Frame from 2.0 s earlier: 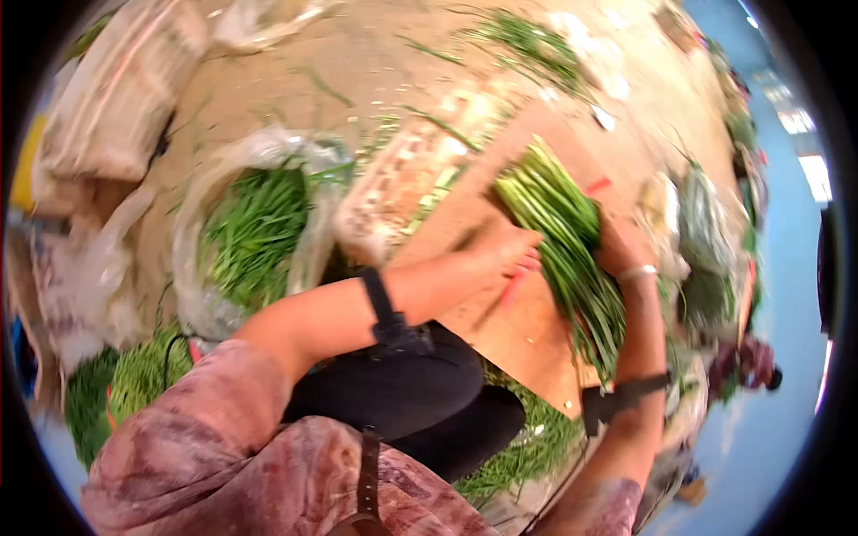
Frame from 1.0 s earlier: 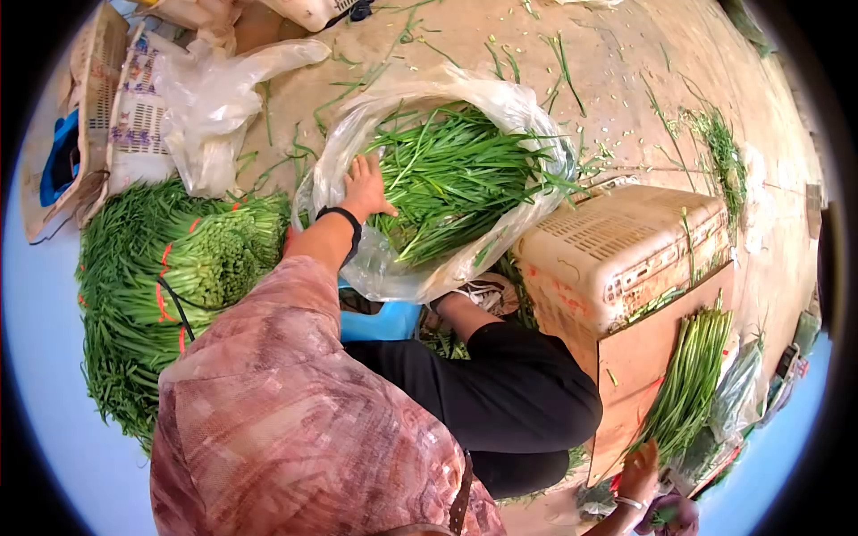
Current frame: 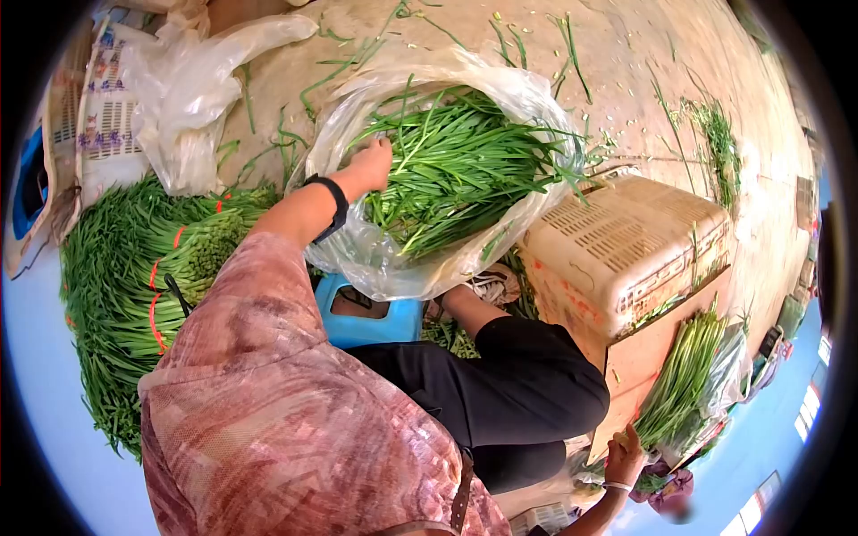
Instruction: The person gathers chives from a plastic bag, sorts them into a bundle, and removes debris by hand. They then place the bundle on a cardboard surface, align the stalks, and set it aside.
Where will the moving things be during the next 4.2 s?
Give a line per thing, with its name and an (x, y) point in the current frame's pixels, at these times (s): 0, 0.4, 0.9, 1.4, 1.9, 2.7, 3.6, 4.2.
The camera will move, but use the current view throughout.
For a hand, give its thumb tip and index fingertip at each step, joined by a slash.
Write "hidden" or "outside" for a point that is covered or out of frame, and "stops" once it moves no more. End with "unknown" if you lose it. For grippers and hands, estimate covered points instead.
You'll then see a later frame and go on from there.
loose bunch of green chives: (449, 150) (449, 150) (443, 147) (434, 142) (443, 142) (454, 150) (485, 160) (492, 149)
left hand: (383, 180)/(383, 140) (401, 186)/(401, 160) (379, 160)/(380, 155) (377, 162)/(386, 132) (378, 158)/(379, 137) (388, 157)/(399, 145) (404, 168)/(397, 164) (459, 167)/(455, 166)
right hand: (613, 441)/(628, 422) (608, 440)/(623, 420) (593, 441)/(606, 424) (598, 440)/(610, 428) (572, 443)/(585, 429) (575, 443)/(587, 428) (575, 323)/(598, 281) (422, 185)/(452, 122)

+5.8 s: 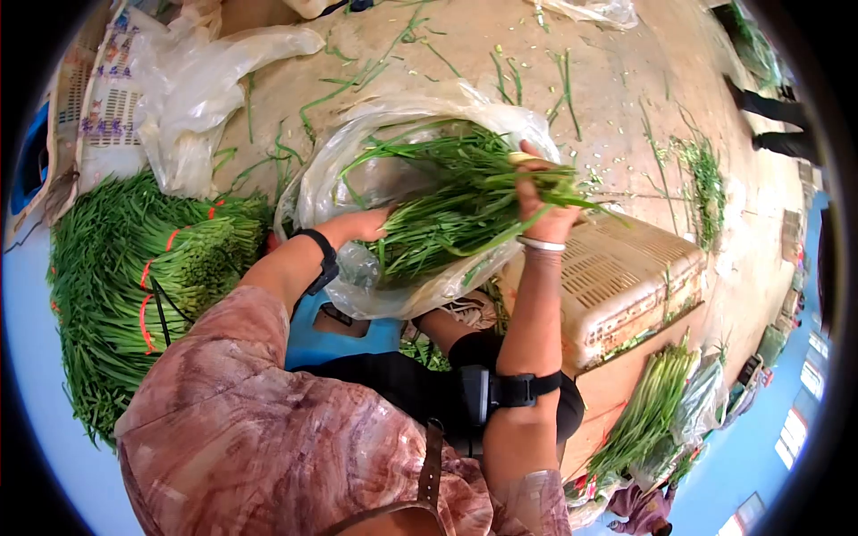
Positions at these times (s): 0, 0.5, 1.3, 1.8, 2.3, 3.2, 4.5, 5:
loose bunch of green chives: (472, 190) (651, 315) (543, 519) (499, 510) (489, 498) (505, 499) stops
left hand: (390, 232)/(406, 205) (387, 222)/(395, 193) outside/(561, 510) (522, 511)/(480, 514) (450, 516)/(450, 495) (487, 507)/(480, 495) (473, 505)/(476, 490) (475, 507)/(477, 490)
right hand: (529, 160)/(529, 147) (764, 392)/(773, 366) outside/(656, 530) (562, 518)/(568, 513) (534, 502)/(538, 495) (495, 525)/(500, 524) (525, 490)/(535, 489) (517, 489)/(523, 487)

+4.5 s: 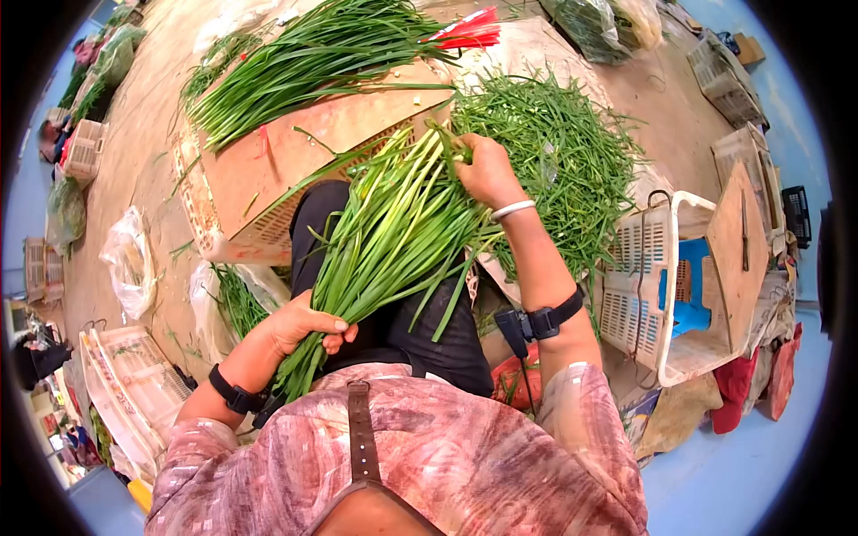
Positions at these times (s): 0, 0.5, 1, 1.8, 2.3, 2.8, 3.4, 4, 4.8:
loose bunch of green chives: (375, 248) (374, 245) (379, 249) (383, 261) (393, 254) (396, 255) (391, 257) (397, 257) (395, 273)
left hand: (343, 324)/(359, 303) (342, 323)/(361, 302) (347, 326)/(363, 304) (346, 334)/(357, 297) (349, 335)/(362, 298) (349, 337)/(362, 311) (348, 335)/(359, 316) (349, 340)/(366, 313) (332, 345)/(345, 297)
right hand: (456, 158)/(455, 140) (446, 180)/(449, 167) (550, 148)/(556, 148) (510, 177)/(508, 176) (448, 171)/(433, 150) (506, 139)/(506, 133) (437, 174)/(445, 143) (487, 122)/(488, 114) (483, 212)/(482, 199)

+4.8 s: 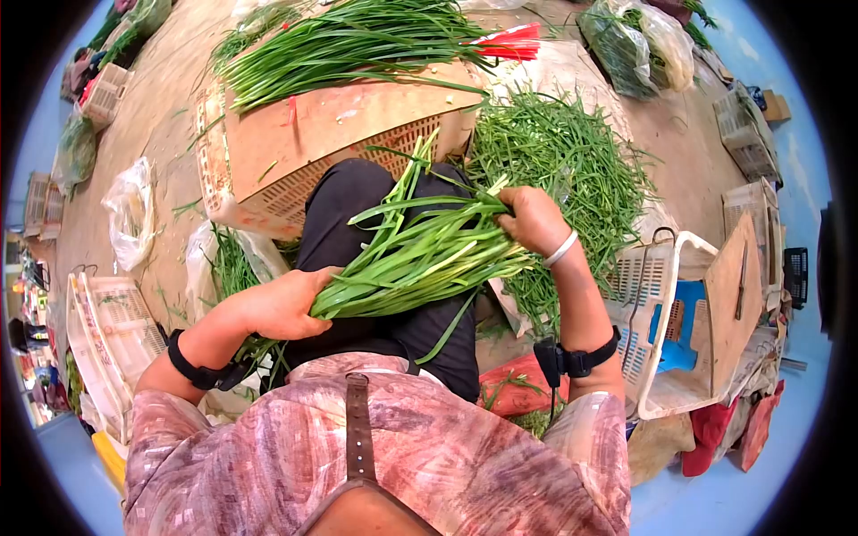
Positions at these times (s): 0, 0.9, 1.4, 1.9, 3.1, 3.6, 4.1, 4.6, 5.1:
loose bunch of green chives: (402, 261) (383, 235) (387, 247) (385, 249) (401, 259) (396, 259) (387, 263) (368, 258) (378, 259)
left hand: (328, 323)/(348, 277) (293, 283)/(323, 223) (291, 286)/(327, 227) (298, 281)/(332, 228) (302, 279)/(344, 245) (301, 280)/(343, 246) (301, 282)/(342, 244) (296, 287)/(333, 233) (293, 281)/(325, 225)
right hand: (497, 217)/(497, 205) (566, 201)/(583, 196) (490, 189)/(496, 189) (467, 180)/(494, 168) (542, 158)/(541, 161) (509, 175)/(498, 161) (560, 179)/(565, 171) (379, 282)/(370, 279) (462, 230)/(468, 219)

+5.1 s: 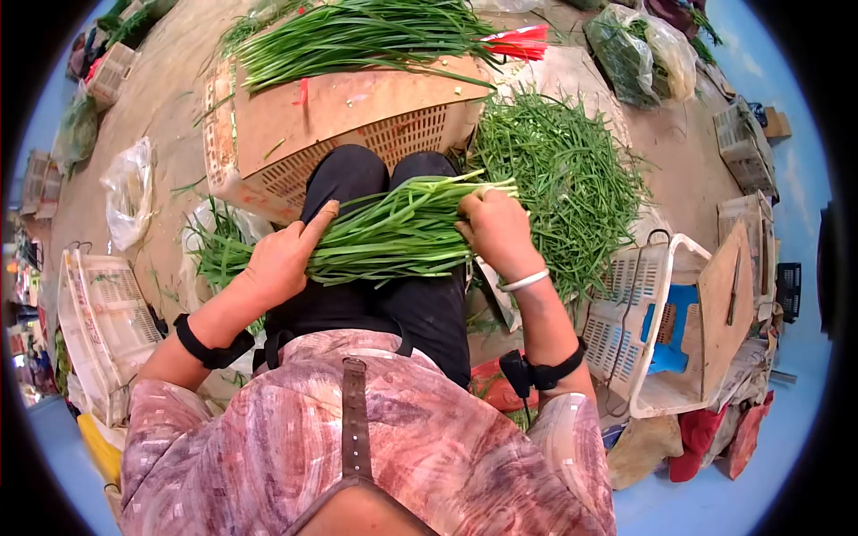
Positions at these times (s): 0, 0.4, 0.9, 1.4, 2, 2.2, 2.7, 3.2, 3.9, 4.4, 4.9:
loose bunch of green chives: (382, 237) (383, 204) (393, 205) (386, 209) (379, 218) (386, 222) (374, 223) (391, 219) stops
left hand: (295, 255)/(332, 199) (296, 243)/(317, 186) (297, 241)/(321, 193) (302, 241)/(322, 194) (294, 246)/(313, 181) (293, 245)/(325, 187) (296, 247)/(324, 185) (292, 246)/(322, 189) stops
right hand: (466, 213)/(473, 202) (530, 160)/(530, 162) (558, 183)/(570, 183) (564, 167)/(566, 164) (469, 254)/(465, 238) (495, 206)/(495, 191) (431, 177)/(424, 170) (586, 116)/(583, 113) (450, 181)/(468, 169) (538, 154)/(541, 151) (580, 196)/(589, 192)

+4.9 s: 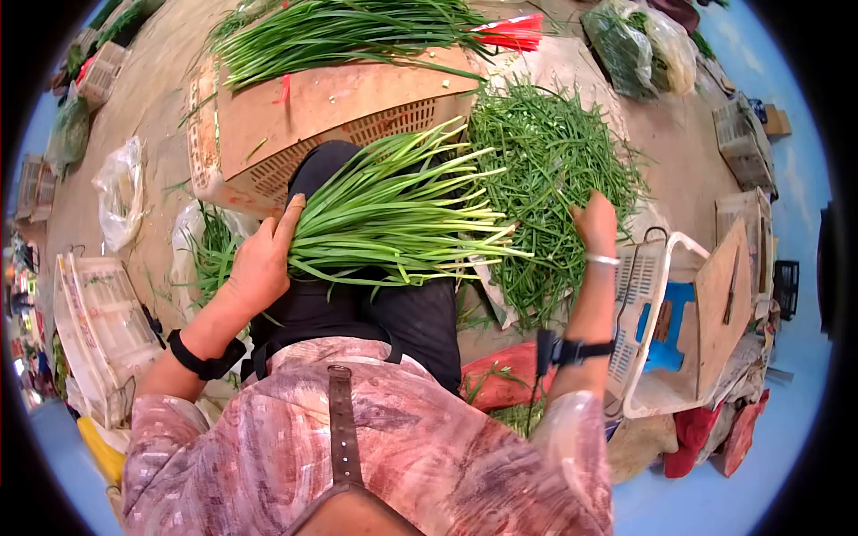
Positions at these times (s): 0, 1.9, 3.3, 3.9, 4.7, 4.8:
loose bunch of green chives: (373, 221) (364, 212) (364, 250) (367, 252) (389, 256) (388, 255)
left hand: (276, 254)/(299, 195) (275, 238)/(290, 184) (321, 317)/(329, 311) (328, 318)/(336, 295) (331, 310)/(346, 285) (330, 307)/(344, 280)
right hand: (573, 193)/(583, 189) (535, 230)/(543, 223) (435, 142)/(431, 135) (443, 158)/(437, 154) (405, 134)/(378, 125) (426, 136)/(398, 138)

